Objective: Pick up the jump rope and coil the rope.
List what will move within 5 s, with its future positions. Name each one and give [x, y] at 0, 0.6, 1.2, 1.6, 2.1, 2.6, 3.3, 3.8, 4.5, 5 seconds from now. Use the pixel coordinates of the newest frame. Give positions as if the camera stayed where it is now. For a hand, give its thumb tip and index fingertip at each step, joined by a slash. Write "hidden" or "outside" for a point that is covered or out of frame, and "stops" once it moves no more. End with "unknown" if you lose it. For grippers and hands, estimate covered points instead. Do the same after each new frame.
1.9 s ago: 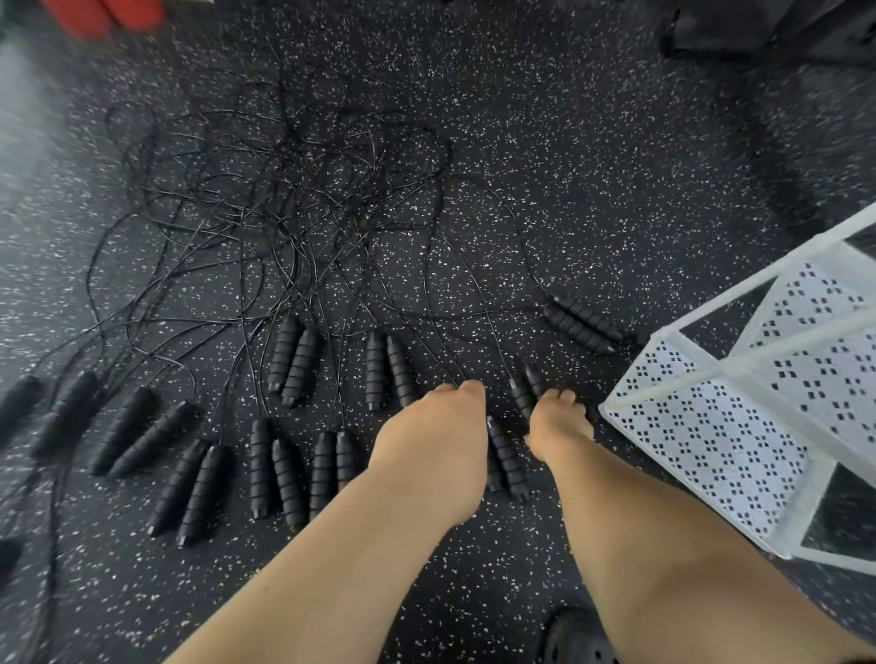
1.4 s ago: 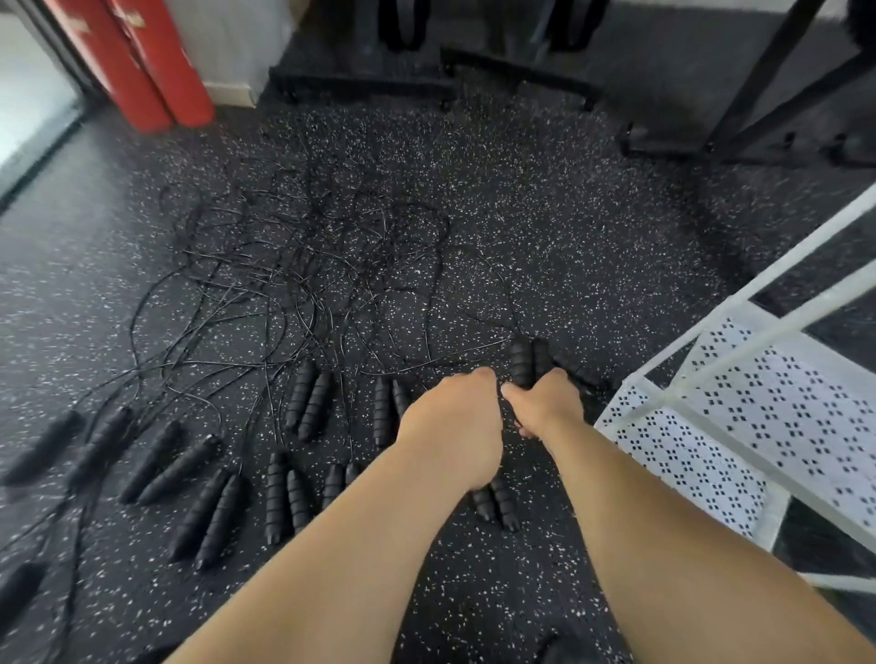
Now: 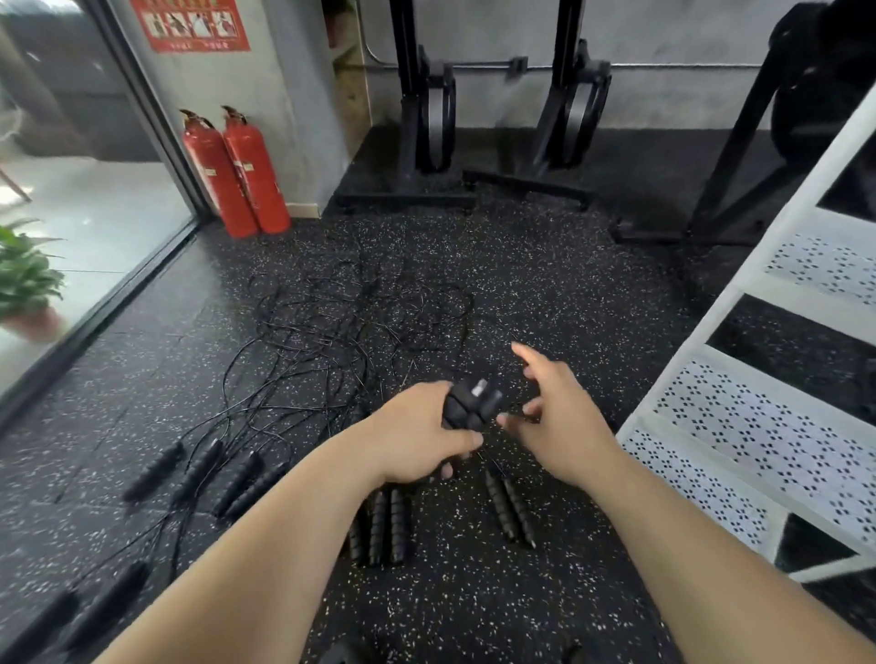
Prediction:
black jump rope with foam handles: [468, 411] [378, 349] [451, 379] [376, 326] [444, 359] [394, 330] [459, 345] [382, 323] [477, 367] [502, 389]
left hand: [478, 437]/[471, 425] [406, 332]/[402, 339] [483, 349]/[491, 351] [396, 290]/[405, 284] [471, 326]/[482, 324] [412, 295]/[425, 287] [479, 304]/[496, 293] [394, 280]/[406, 269] [491, 327]/[513, 319] [523, 341]/[541, 337]
right hand: [505, 419]/[504, 349] [575, 330]/[578, 357] [509, 387]/[483, 354] [540, 324]/[566, 346] [489, 359]/[495, 365] [531, 307]/[552, 333] [507, 340]/[503, 335] [527, 312]/[531, 336] [522, 347]/[506, 363] [546, 381]/[535, 401]

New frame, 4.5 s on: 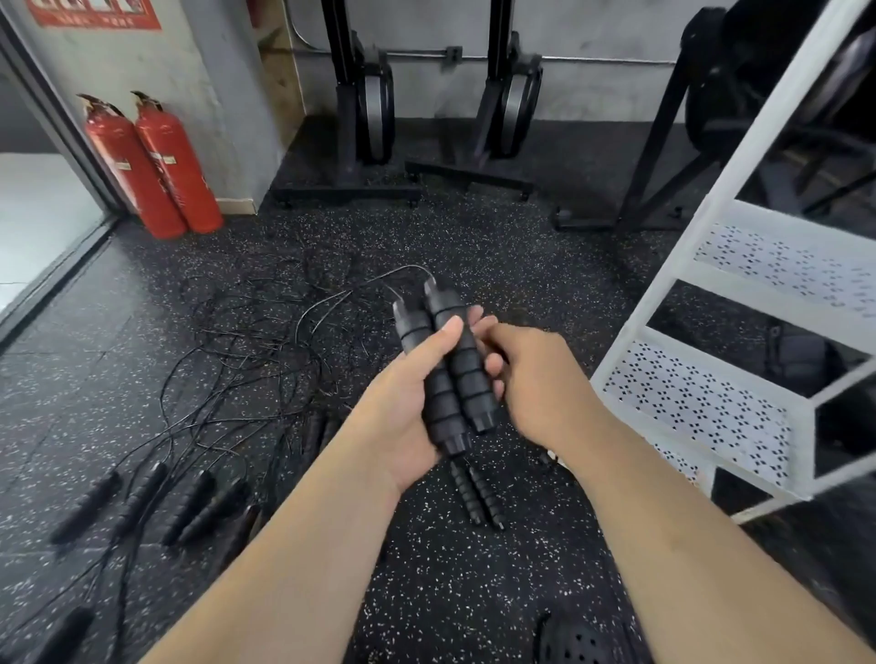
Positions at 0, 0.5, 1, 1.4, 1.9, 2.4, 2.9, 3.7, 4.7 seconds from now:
black jump rope with foam handles: [445, 367] [472, 387] [313, 412] [380, 484] [436, 475] [455, 465] [461, 456] [401, 406] [463, 380]
left hand: [458, 328]/[478, 317] [492, 341]/[506, 334] [315, 353]/[337, 348] [426, 472]/[421, 456] [467, 448]/[485, 458] [485, 431]/[507, 439] [498, 424]/[516, 432] [398, 359]/[412, 357] [385, 330]/[334, 329]
right hand: [487, 344]/[472, 361] [513, 376]/[504, 396] [560, 416]/[575, 452] [593, 378]/[598, 414] [492, 394]/[458, 402] [489, 377]/[463, 405] [539, 338]/[506, 312] [451, 402]/[431, 401] [500, 349]/[501, 368]

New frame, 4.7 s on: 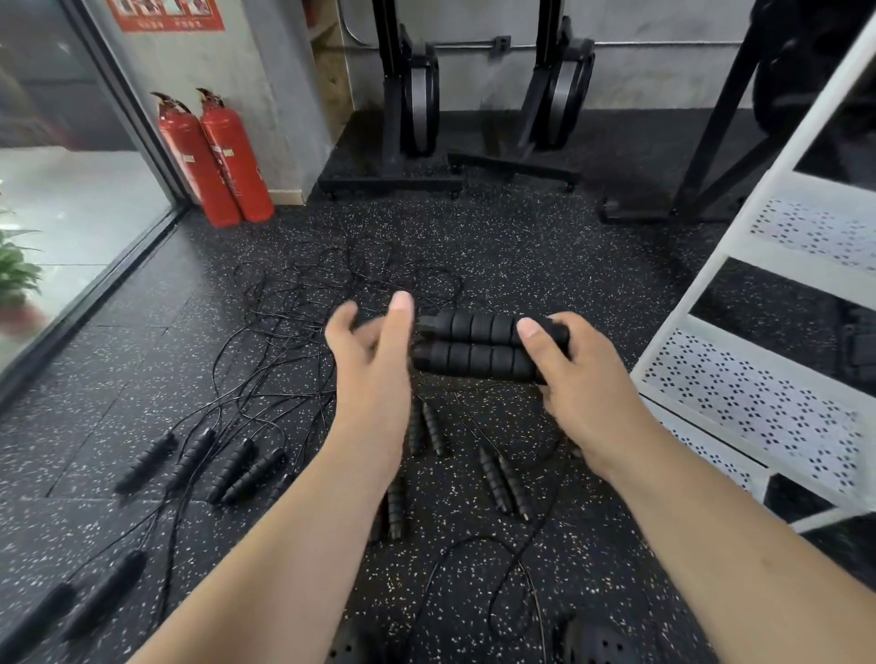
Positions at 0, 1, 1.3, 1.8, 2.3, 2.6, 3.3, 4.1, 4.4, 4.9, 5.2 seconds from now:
black jump rope with foam handles: [486, 346] [440, 412] [504, 451] [448, 359] [460, 421] [515, 465] [445, 389] [531, 468] [519, 398] [444, 378] [494, 459]
left hand: [408, 290]/[363, 295] [417, 426]/[412, 399] [477, 458]/[479, 430] [440, 388]/[423, 361] [435, 434]/[425, 405] [489, 467]/[488, 438] [431, 406]/[408, 386] [508, 480]/[501, 445] [499, 456]/[497, 384] [443, 414]/[423, 359] [470, 478]/[477, 420]
right hand: [525, 316]/[526, 338] [505, 392]/[491, 394] [519, 383]/[521, 382] [482, 402]/[463, 435] [496, 410]/[495, 419] [521, 422]/[521, 413] [481, 454]/[478, 454] [533, 421]/[532, 414] [538, 401]/[527, 423] [493, 415]/[497, 428] [497, 440]/[504, 422]

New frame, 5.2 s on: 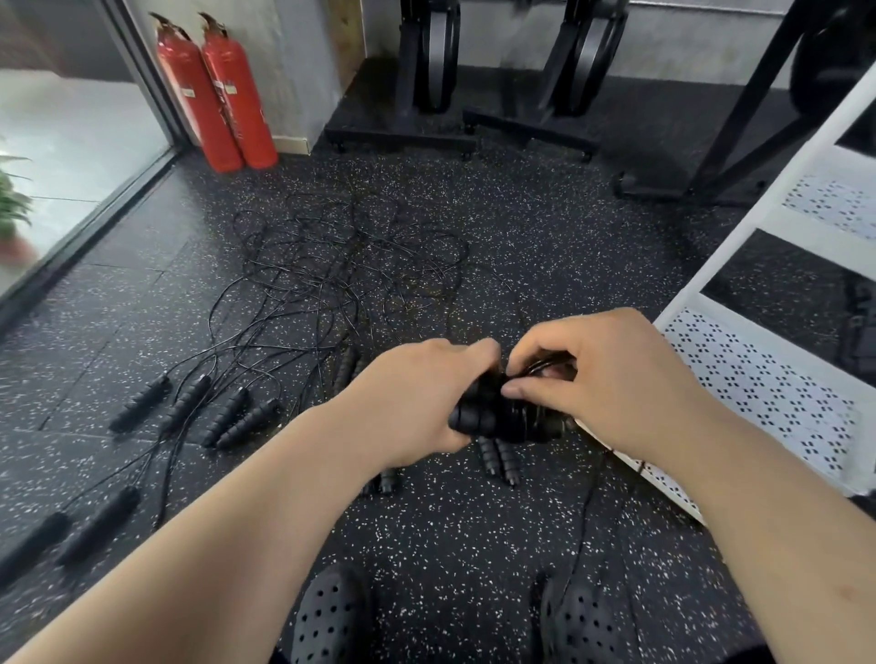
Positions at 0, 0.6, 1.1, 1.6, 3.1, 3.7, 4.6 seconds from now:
black jump rope with foam handles: [498, 413] [540, 354] [458, 342] [531, 423] [470, 364] [521, 398] [506, 360]
left hand: [471, 433]/[483, 376] [534, 413]/[509, 330] [450, 382]/[433, 345] [505, 449]/[525, 395] [484, 371]/[442, 363] [505, 398]/[521, 368] [469, 317]/[467, 252]
right hand: [504, 394]/[513, 376] [554, 362]/[543, 387] [495, 384]/[484, 386] [529, 370]/[548, 370] [498, 382]/[487, 387] [532, 383]/[529, 367] [529, 312]/[514, 340]

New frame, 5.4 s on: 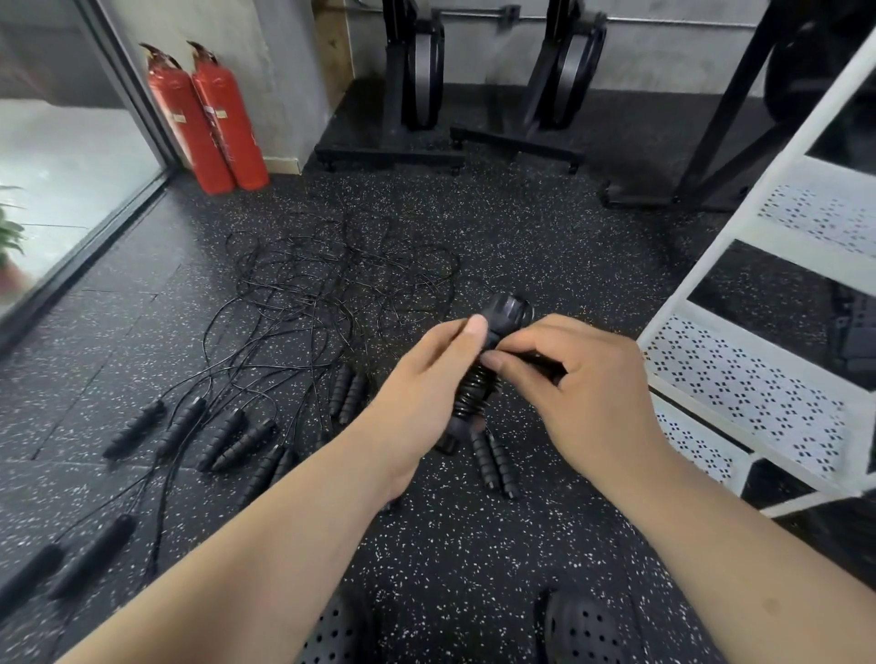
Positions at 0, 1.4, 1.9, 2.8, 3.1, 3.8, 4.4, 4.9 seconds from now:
black jump rope with foam handles: [478, 372] [498, 435] [474, 390] [478, 350] [478, 371] [487, 353] [487, 349] [494, 364]
left hand: [477, 318]/[495, 329] [508, 468]/[467, 402] [492, 405]/[461, 363] [505, 360]/[500, 327] [465, 307]/[514, 327] [498, 333]/[496, 315] [500, 340]/[489, 304] [499, 324]/[507, 323]
right hand: [491, 357]/[494, 356] [504, 410]/[494, 398] [480, 393]/[469, 377] [508, 326]/[517, 308] [494, 346]/[516, 309] [523, 320]/[539, 300] [528, 330]/[520, 302] [526, 324]/[521, 286]

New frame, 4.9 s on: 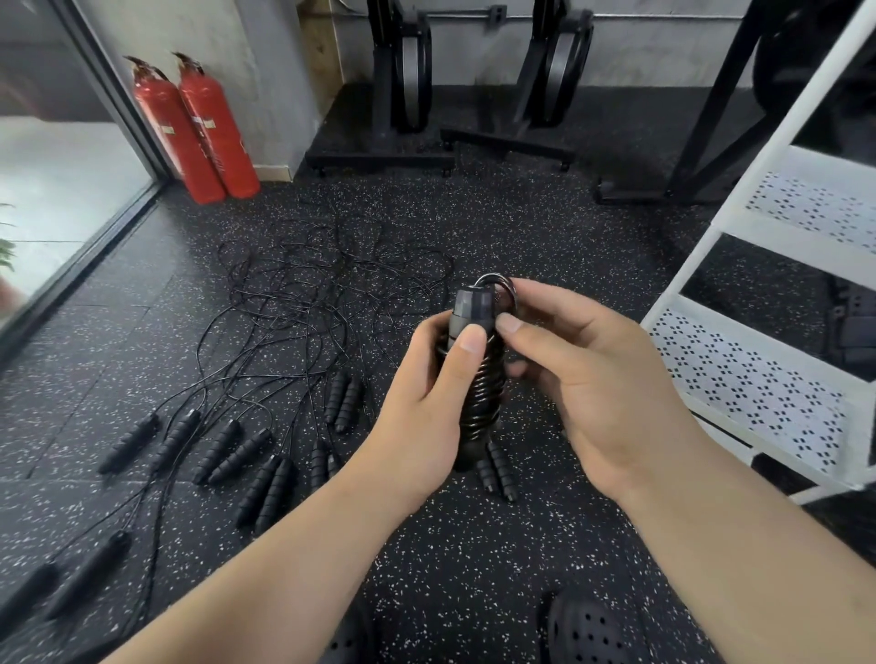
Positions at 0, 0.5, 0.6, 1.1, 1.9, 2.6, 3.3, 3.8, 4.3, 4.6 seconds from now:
black jump rope with foam handles: [476, 370] [453, 372] [460, 367] [516, 369] [722, 336] hidden outside outside outside outside
left hand: [479, 329]/[490, 327] [438, 307]/[481, 337] [448, 302]/[479, 337] [511, 344]/[518, 319] [696, 327]/[709, 369] unknown
right hand: [507, 328]/[501, 289] [470, 355]/[464, 335] [495, 345]/[497, 325] [567, 317]/[542, 308] [786, 277]/[731, 271] unknown

